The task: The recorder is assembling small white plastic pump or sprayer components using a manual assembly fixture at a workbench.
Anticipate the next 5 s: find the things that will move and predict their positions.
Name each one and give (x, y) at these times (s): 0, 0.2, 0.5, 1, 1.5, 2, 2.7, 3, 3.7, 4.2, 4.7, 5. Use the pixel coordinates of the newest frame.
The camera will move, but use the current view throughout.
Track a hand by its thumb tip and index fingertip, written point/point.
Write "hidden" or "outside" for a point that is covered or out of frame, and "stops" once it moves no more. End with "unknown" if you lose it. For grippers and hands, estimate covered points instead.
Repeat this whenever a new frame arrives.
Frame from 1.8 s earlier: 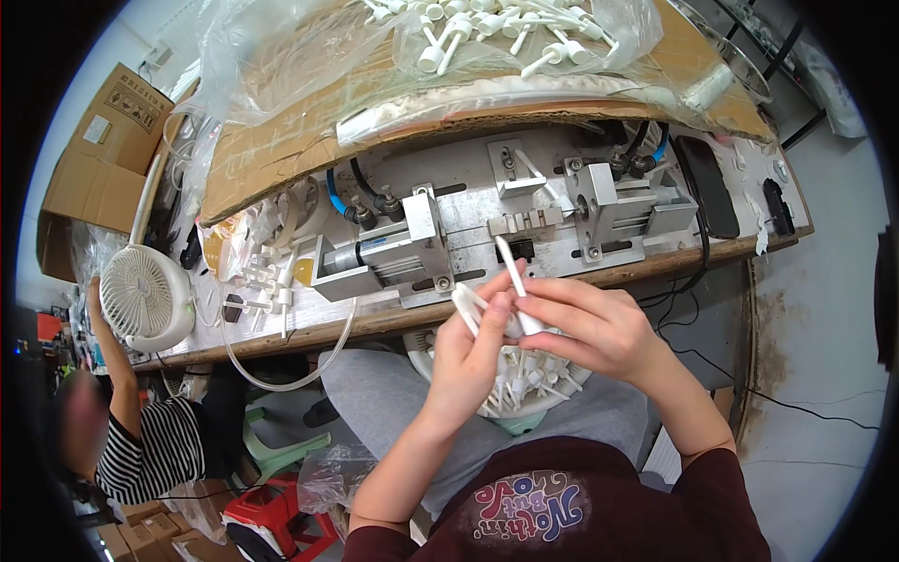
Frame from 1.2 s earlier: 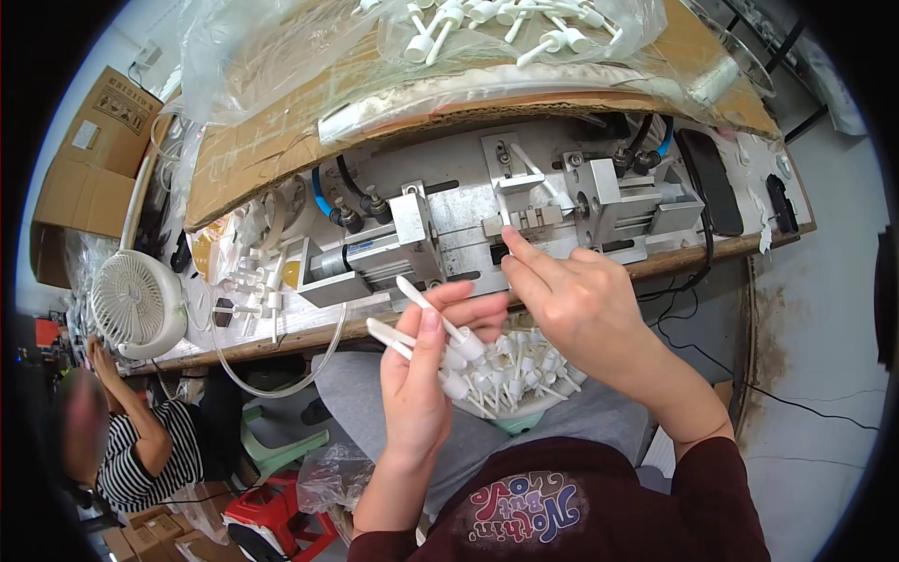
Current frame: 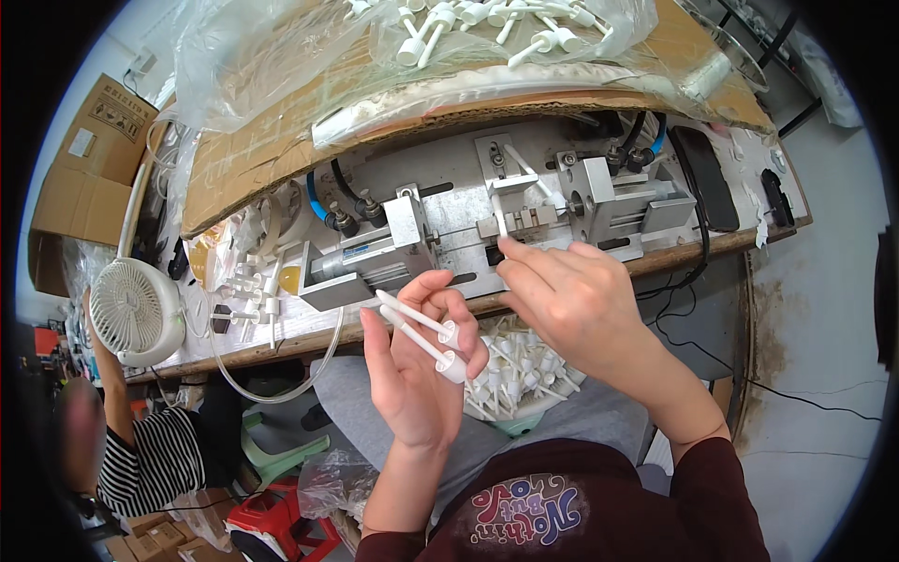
bunch of white plastic pump parts: (424, 334) (447, 321) (449, 303) (460, 290) (486, 287) (502, 230) (500, 223) hidden hidden hidden hidden hidden
white plastic pump part: (501, 225) (509, 247) hidden hidden hidden hidden hidden hidden hidden hidden hidden hidden
white plastic pump part: hidden hidden (515, 259) (503, 221) hidden hidden hidden hidden hidden hidden hidden hidden
white plastic pump part: (527, 169) (527, 169) (527, 169) (527, 169) (523, 163) (526, 137) (524, 230) (504, 228) (499, 216) hidden hidden hidden
bunch of white plastic pump parts: hidden hidden hidden hidden hidden hidden hidden hidden (508, 3) (572, 178) (626, 263) (611, 282)
left hand: (351, 308)/(443, 271) (384, 300)/(474, 265) (476, 322)/(470, 262) (475, 350)/(442, 287) (495, 339)/(490, 308) (513, 297)/(517, 267) (525, 298)/(519, 253) (508, 294)/(509, 267) (514, 292)/(513, 265) (512, 290)/(488, 218) (513, 295)/(516, 267) (512, 297)/(511, 263)
right hand: (519, 310)/(513, 284) (506, 381)/(489, 353) (529, 317)/(522, 286) (527, 294)/(514, 269) (550, 161)/(538, 148) (540, 155)/(547, 143) (529, 179)/(532, 182) (517, 8)/outside (504, 24)/(493, 8) (555, 172)/(539, 171) (600, 268)/(596, 263) (589, 275)/(588, 284)

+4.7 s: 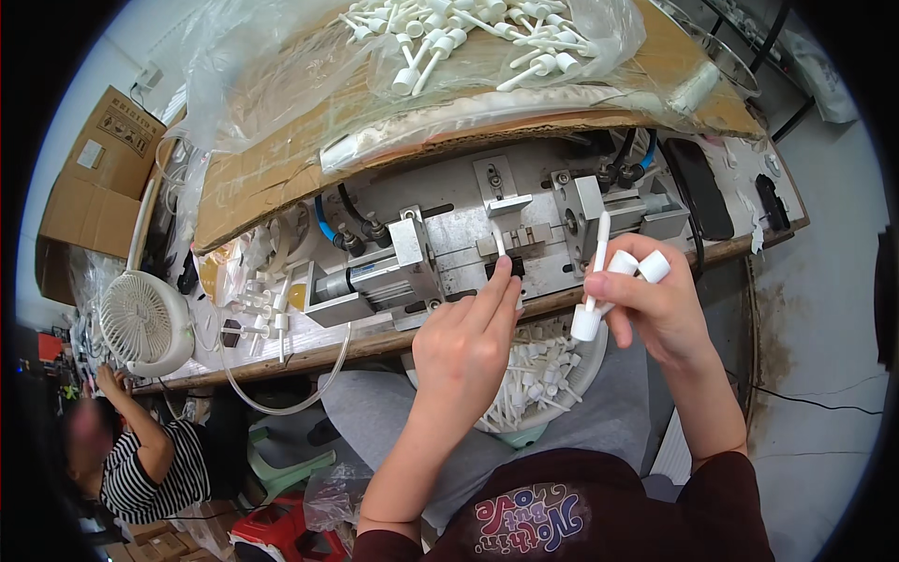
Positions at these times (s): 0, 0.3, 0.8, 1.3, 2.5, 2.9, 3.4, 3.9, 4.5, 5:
bunch of white plastic pump parts: (615, 275) (603, 294) (609, 281) (611, 308) (559, 267) (498, 237) (509, 255) hidden hidden hidden
white plastic pump part: hidden hidden (503, 270) (499, 239) hidden hidden hidden hidden hidden hidden
bunch of white plastic pump parts: hidden hidden hidden hidden hidden (428, 58) (531, 135) (547, 314) (433, 259) (459, 275)
white plastic pump part: hidden hidden hidden hidden hidden hidden hidden hidden (497, 240) (503, 264)
left hand: (512, 309)/(514, 282) (511, 311)/(510, 279) (500, 317)/(505, 289) (517, 312)/(513, 280) (487, 208)/(480, 178) (428, 71)/(412, 55) (469, 162)/(494, 127) (517, 322)/(525, 273) (447, 310)/(416, 236) (473, 330)/(467, 294)
right hand: (592, 281)/(589, 277) (582, 288)/(582, 297) (582, 286)/(581, 247) (597, 315)/(604, 288) (563, 321)/(566, 289) (526, 307)/(520, 293) (585, 259)/(550, 231) (557, 317)/(534, 297) (526, 312)/(517, 291) (538, 169)/(527, 140)

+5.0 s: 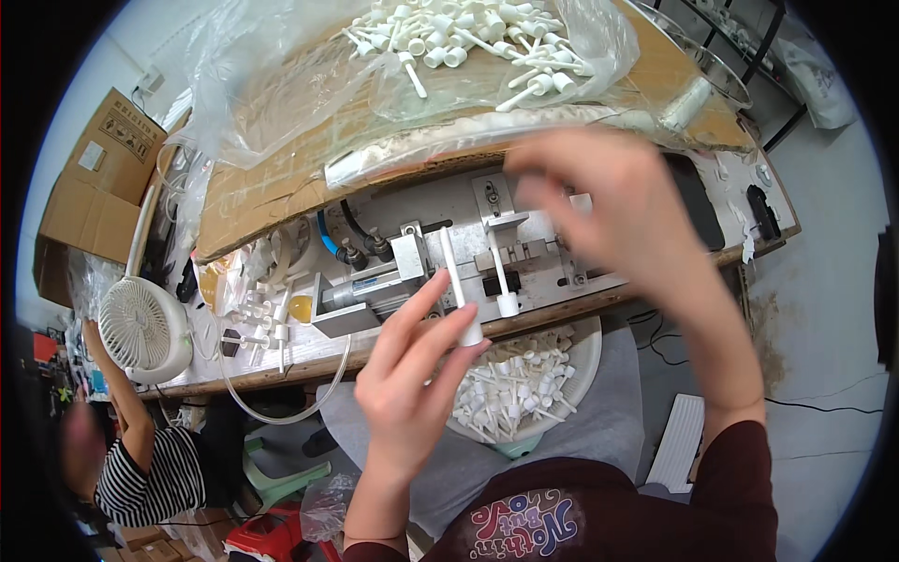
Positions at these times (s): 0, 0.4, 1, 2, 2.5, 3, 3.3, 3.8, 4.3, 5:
bunch of white plastic pump parts: (459, 288) (492, 251) (496, 246) hidden hidden hidden hidden hidden hidden hidden
bunch of white plastic pump parts: hidden (528, 59) (536, 22) (611, 277) (618, 287) (613, 283) (621, 302) (614, 310) (562, 330) (625, 316)
white plastic pump part: hidden hidden hidden (506, 294) (498, 255) hidden hidden hidden hidden hidden
white plastic pump part: hidden hidden hidden hidden hidden (504, 280) (500, 259) (497, 255) (499, 296) hidden
white plastic pump part: hidden hidden hidden hidden hidden hidden hidden hidden (527, 295) (496, 256)
left hand: (472, 342)/(467, 307) (509, 325)/(508, 298) (517, 319)/(514, 285) (507, 342)/(512, 309) (511, 326)/(512, 293) (518, 336)/(516, 306) (514, 325)/(517, 298) (512, 321)/(512, 293) (541, 362)/(545, 321) (519, 333)/(520, 297)
right hand: (537, 186)/(527, 158) (566, 76)/(530, 57) (509, 28)/(515, 26) (577, 280)/(567, 255) (601, 261)/(584, 251) (599, 263)/(575, 259) (611, 286)/(587, 301) (608, 295)/(580, 309) (543, 331)/(523, 317) (629, 293)/(578, 312)

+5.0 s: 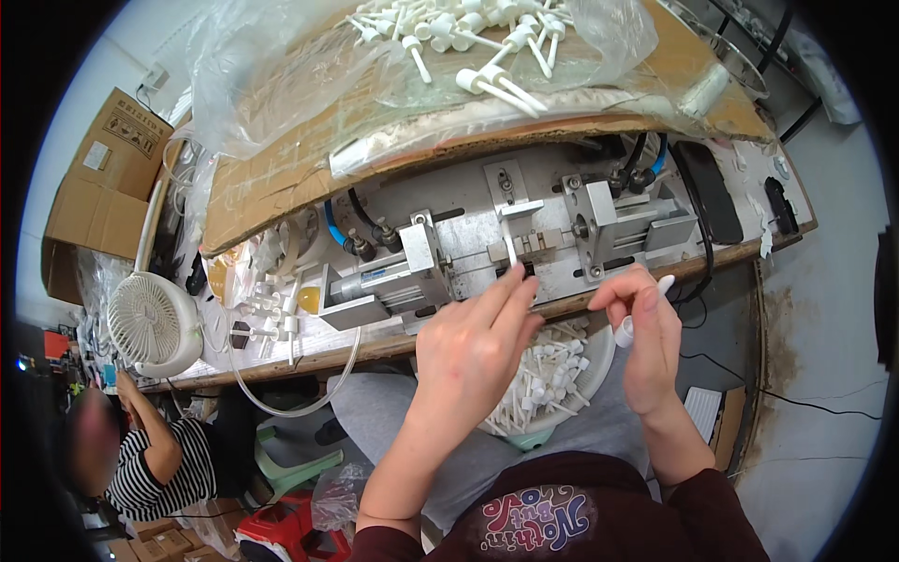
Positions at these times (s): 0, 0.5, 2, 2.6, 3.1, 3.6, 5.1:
bunch of white plastic pump parts: (642, 312) (504, 279) hidden hidden hidden hidden hidden
bunch of white plastic pump parts: (497, 87) (501, 86) (575, 252) (540, 353) (551, 384) (560, 412) (535, 339)
white basin of plastic parts: (537, 379) (537, 379) (537, 379) (545, 381) (517, 373) (532, 391) (532, 391)
left hand: (533, 326)/(534, 289) (521, 329)/(519, 295) (522, 312)/(528, 282) (530, 391)/(537, 361) (530, 402)/(524, 378) (540, 392)/(532, 412) (519, 389)/(516, 342)
right hand: (646, 288)/(594, 306) (504, 103)/(525, 67) (596, 297)/(600, 274) (601, 342)/(599, 337) (593, 343)/(593, 337) (576, 411)/(579, 399) (560, 280)/(559, 261)

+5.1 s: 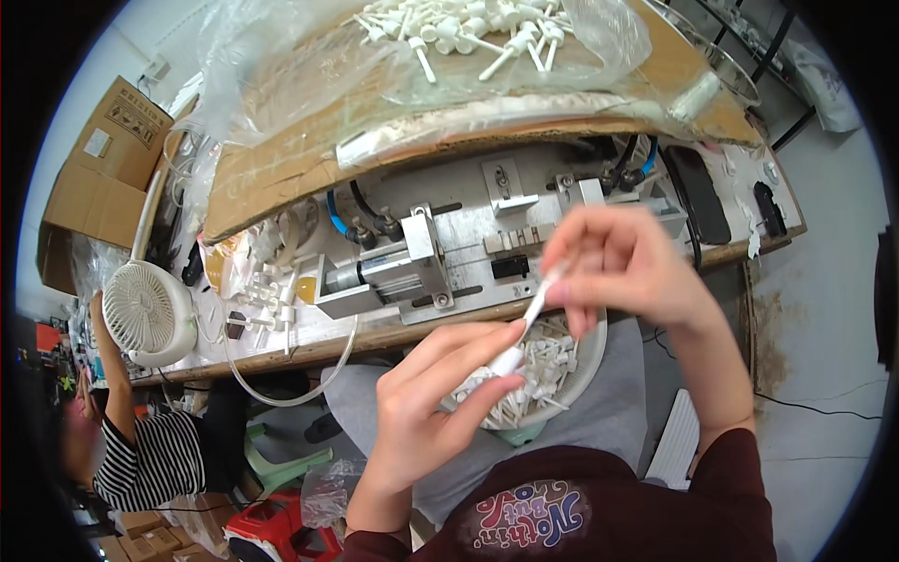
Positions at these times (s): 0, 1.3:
bunch of white plastic pump parts: (525, 326) (506, 264)
left hand: (511, 375)/(508, 328) (528, 286)/(510, 228)
right hand: (550, 269)/(548, 251) (581, 37)/(584, 45)

